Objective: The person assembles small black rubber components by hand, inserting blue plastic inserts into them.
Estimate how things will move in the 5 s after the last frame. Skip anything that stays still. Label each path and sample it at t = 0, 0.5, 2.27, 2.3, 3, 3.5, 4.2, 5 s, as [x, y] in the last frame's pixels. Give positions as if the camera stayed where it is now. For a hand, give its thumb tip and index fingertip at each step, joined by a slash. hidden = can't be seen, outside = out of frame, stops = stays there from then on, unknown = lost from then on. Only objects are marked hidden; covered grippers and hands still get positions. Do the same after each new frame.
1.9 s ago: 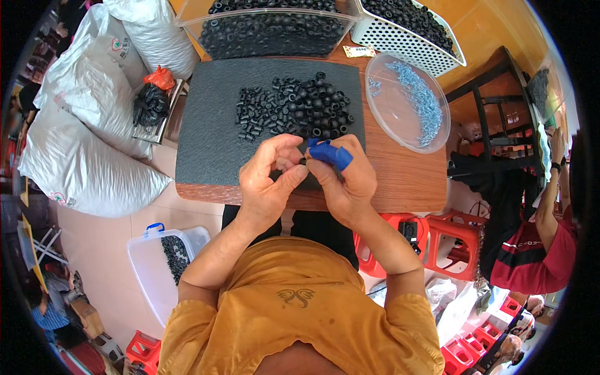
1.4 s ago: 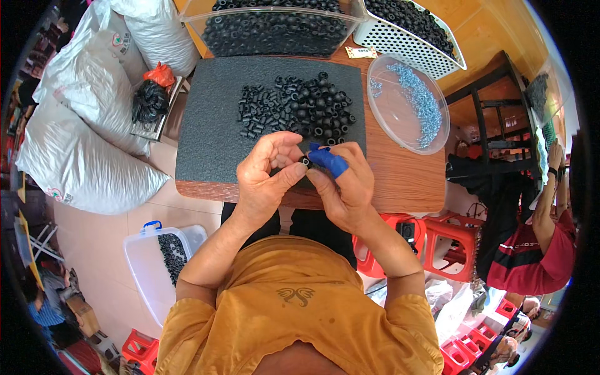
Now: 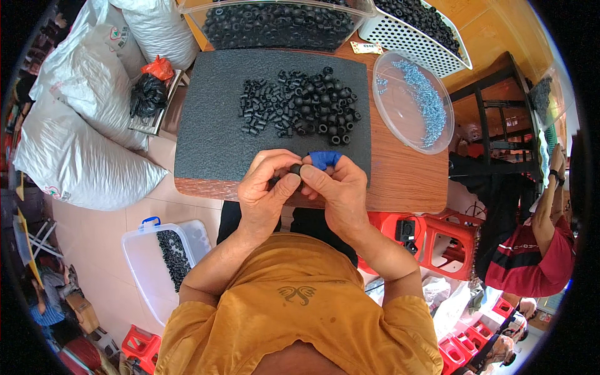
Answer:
round black rubber component: [295, 170] [274, 164] [285, 154] [285, 154] [293, 163] [301, 162] [310, 163] [310, 163]
left hand: [301, 177]/[299, 161] [274, 168]/[277, 156] [281, 154]/[289, 146] [281, 155]/[289, 146] [289, 162]/[297, 156] [297, 166]/[302, 162] [302, 162]/[307, 164] [304, 161]/[309, 163]
right hand: [307, 168]/[309, 161] [302, 151]/[308, 146] [303, 161]/[308, 151] [304, 162]/[308, 151] [310, 164]/[312, 154] [313, 168]/[311, 161] [320, 170]/[320, 157] [309, 175]/[322, 174]

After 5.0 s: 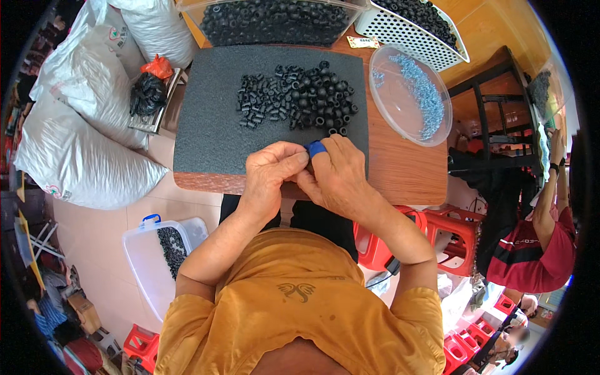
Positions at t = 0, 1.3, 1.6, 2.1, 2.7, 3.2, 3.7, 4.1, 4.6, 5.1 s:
round black rubber component: [307, 156] [302, 154] [301, 153] [298, 155] [298, 153] [298, 145] [303, 148] [302, 155] hidden hidden
left hand: [301, 153]/[306, 155] [302, 158]/[306, 148] [303, 160]/[306, 145] [301, 160]/[303, 148] [300, 157]/[303, 148] [294, 146]/[299, 145] [298, 145]/[302, 147] [297, 153]/[306, 155] [300, 153]/[309, 158] [285, 147]/[298, 150]
right hand: [306, 167]/[319, 166] [312, 150]/[312, 147] [313, 152]/[313, 146] [311, 154]/[314, 151] [313, 160]/[315, 154] [305, 160]/[316, 149] [305, 159]/[318, 160] [309, 162]/[318, 156] [306, 174]/[320, 170] [394, 45]/[413, 56]

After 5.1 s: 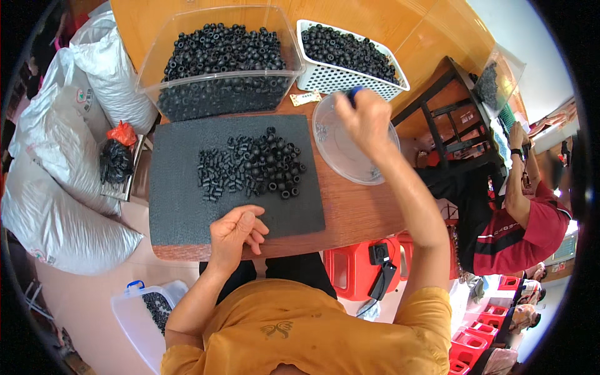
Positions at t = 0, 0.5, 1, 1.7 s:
left hand: [250, 211]/[261, 211] [265, 214]/[274, 211] [229, 276]/[233, 276] [126, 250]/[124, 234]
right hand: [336, 97]/[355, 104] [345, 92]/[355, 94] [273, 217]/[272, 216] [307, 201]/[309, 184]

